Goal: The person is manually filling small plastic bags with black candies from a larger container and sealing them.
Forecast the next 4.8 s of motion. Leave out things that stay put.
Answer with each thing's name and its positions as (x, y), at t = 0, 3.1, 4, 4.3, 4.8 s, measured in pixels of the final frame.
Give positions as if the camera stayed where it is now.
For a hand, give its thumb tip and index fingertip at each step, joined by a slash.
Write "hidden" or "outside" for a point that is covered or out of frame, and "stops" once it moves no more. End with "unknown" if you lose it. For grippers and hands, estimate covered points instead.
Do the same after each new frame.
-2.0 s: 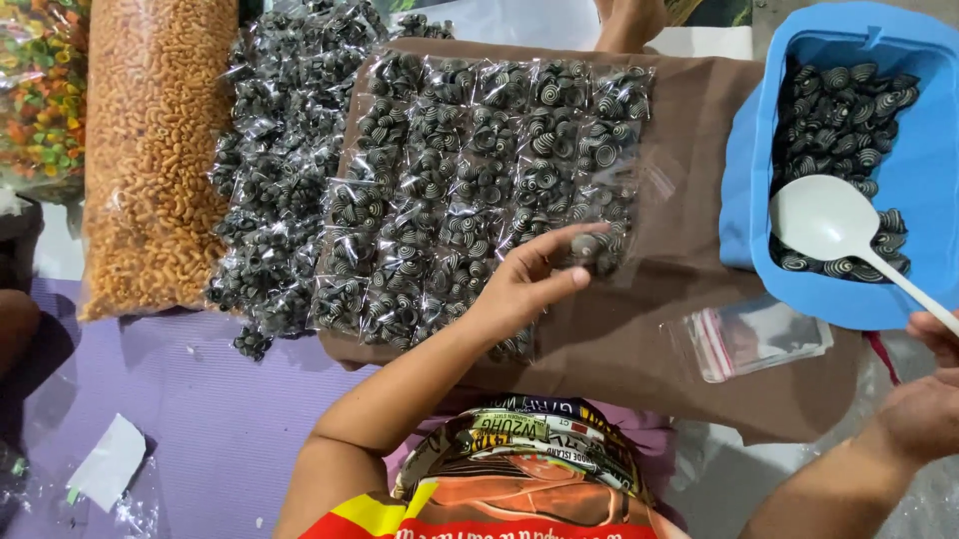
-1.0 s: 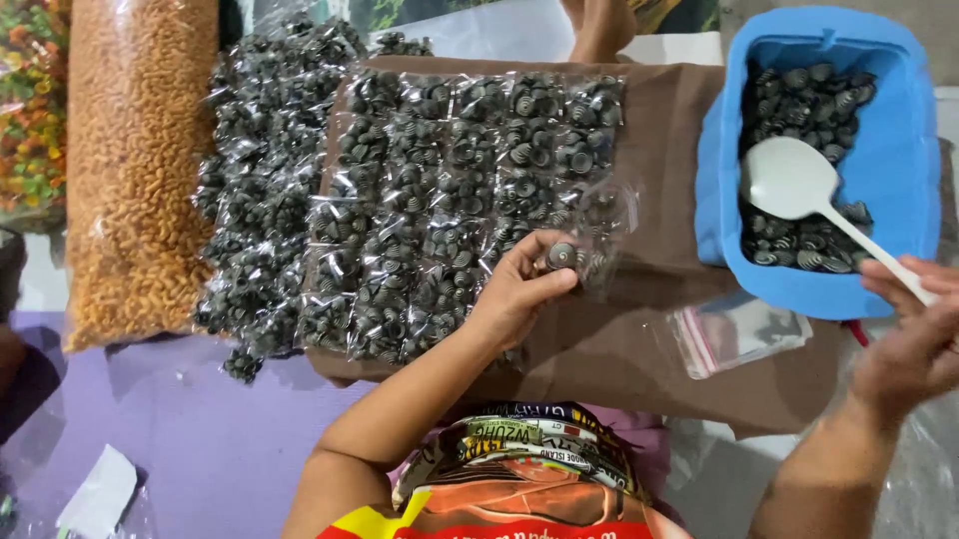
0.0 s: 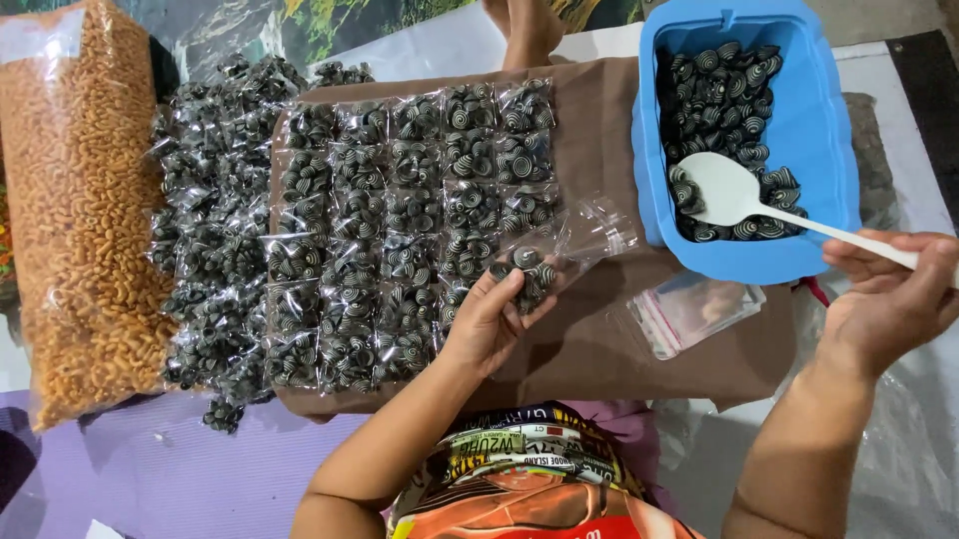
white plastic spoon: (757, 207) (717, 178) stops
small clear bag of candies: (536, 273) (518, 245) (570, 287) (554, 299) (560, 296)
left hand: (523, 276)/(528, 258) (504, 254)/(514, 222) (527, 282)/(529, 279) stops
right hand: (937, 247)/(897, 247) (809, 291)/(798, 273) (610, 274)/(612, 276) (591, 294)/(594, 283) (595, 287)/(602, 275)

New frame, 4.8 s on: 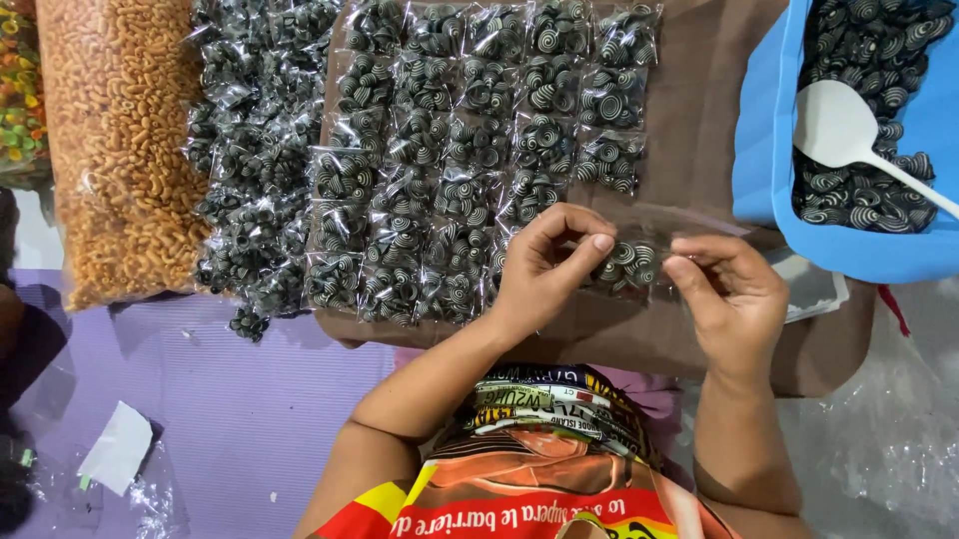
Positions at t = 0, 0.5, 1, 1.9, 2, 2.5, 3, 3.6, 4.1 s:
small clear bag of candies: (632, 264) (642, 255) (627, 264) (621, 284) (620, 284) (632, 274) (637, 265) (624, 233) (643, 244)
left hand: (605, 240)/(609, 238) (634, 259)/(625, 237) (628, 260)/(626, 243) (595, 261)/(613, 248) (571, 241)/(616, 233) (615, 296)/(628, 255) (610, 283)/(619, 255) (602, 268)/(604, 216) (622, 287)/(587, 200)
right hand: (669, 260)/(681, 247) (646, 275)/(688, 212) (653, 263)/(662, 245) (653, 276)/(657, 268) (653, 277)/(652, 278) (667, 278)/(662, 239) (677, 288)/(686, 260) (632, 281)/(653, 266) (649, 268)/(673, 239)

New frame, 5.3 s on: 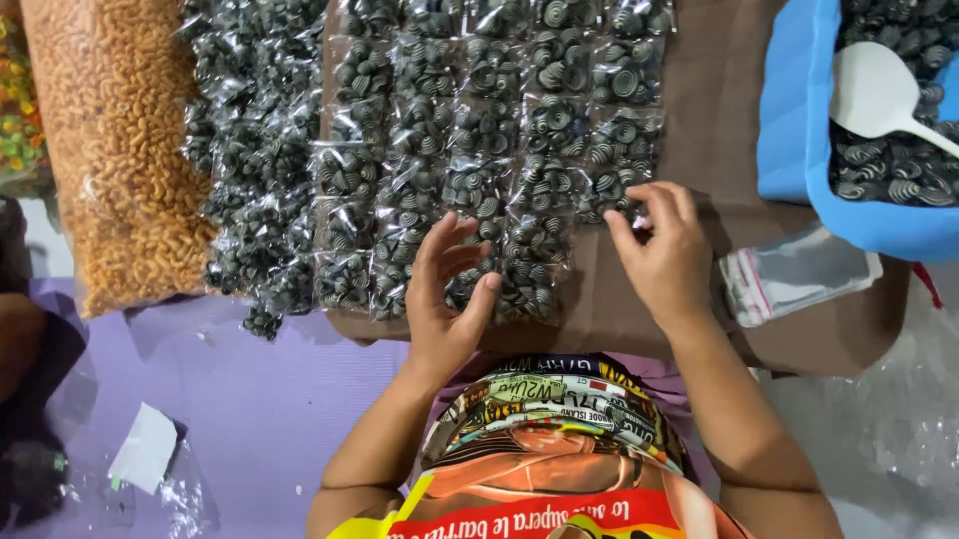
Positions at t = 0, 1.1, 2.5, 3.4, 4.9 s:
small clear plastic bag: hidden (786, 282) (672, 262) (627, 254) (634, 244)
left hand: (496, 274)/(451, 216) (618, 320)/(627, 284) (652, 291)/(647, 259) (629, 250)/(613, 245) (601, 244)/(606, 235)
right hand: (613, 214)/(634, 197) (852, 301)/(838, 302) (641, 285)/(669, 254) (649, 269)/(679, 210) (643, 259)/(637, 247)

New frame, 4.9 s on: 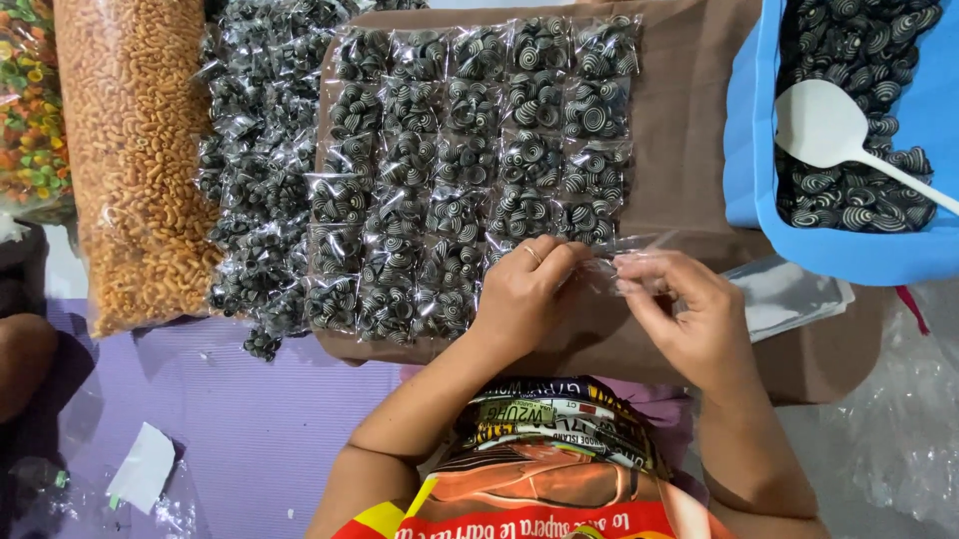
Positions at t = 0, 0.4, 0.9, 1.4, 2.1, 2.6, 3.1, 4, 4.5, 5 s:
white plastic spoon: (857, 153) (857, 153) (857, 153) (857, 153) (857, 153) (857, 153) outside (872, 201) (881, 196) (900, 193)
small clear plastic bag: (617, 266) (631, 255) (625, 286) (619, 280) (557, 270) (542, 272) (525, 271) (529, 274) (524, 271) (613, 213)
spoonful of black swirl candies: hidden hidden hidden hidden hidden hidden hidden (808, 156) (808, 149) (835, 142)
left hand: (582, 266)/(585, 257) (614, 299)/(602, 227) (599, 304)/(620, 231) (604, 313)/(614, 243) (580, 299)/(579, 231) (562, 302)/(558, 234) (546, 293)/(542, 230) (547, 300)/(542, 237) (545, 302)/(543, 234) (629, 258)/(650, 192)
right hand: (620, 280)/(614, 268) (642, 279)/(615, 256) (630, 300)/(598, 290) (649, 321)/(647, 286) outside/(936, 538) outside outside outside outside outside

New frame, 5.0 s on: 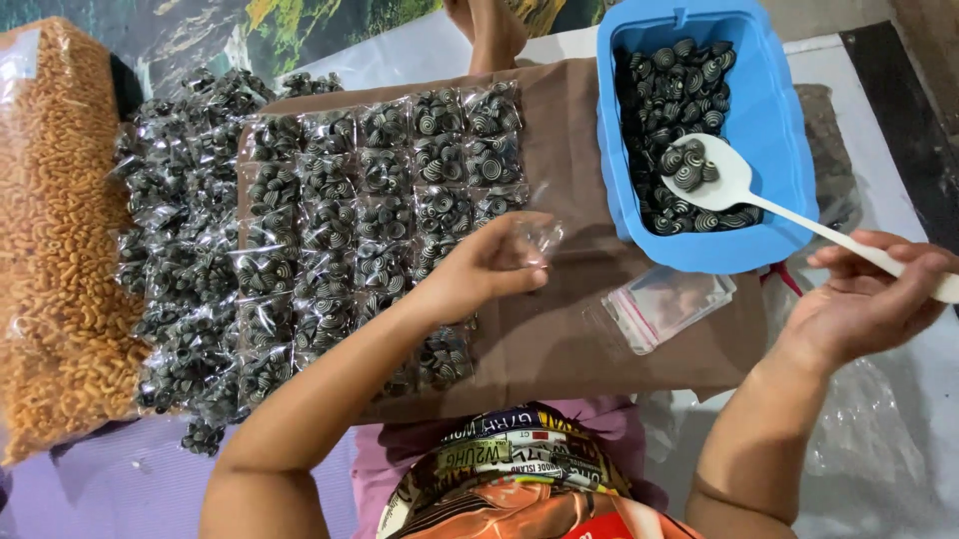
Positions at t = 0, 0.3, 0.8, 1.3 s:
white plastic spoon: (746, 198) (731, 206) (671, 204) (665, 214)
small clear plastic bag: (527, 247) (559, 237) (567, 236) (555, 238)
spoonful of black swirl candies: (688, 165) (661, 177) (588, 196) (550, 243)
left hand: (542, 284)/(551, 225) (570, 270)/(580, 222) (572, 275)/(579, 252) (559, 277)/(586, 232)
right hand: (931, 261)/(891, 261) (940, 269)/(899, 260) (874, 277)/(840, 264) (875, 350)/(843, 312)

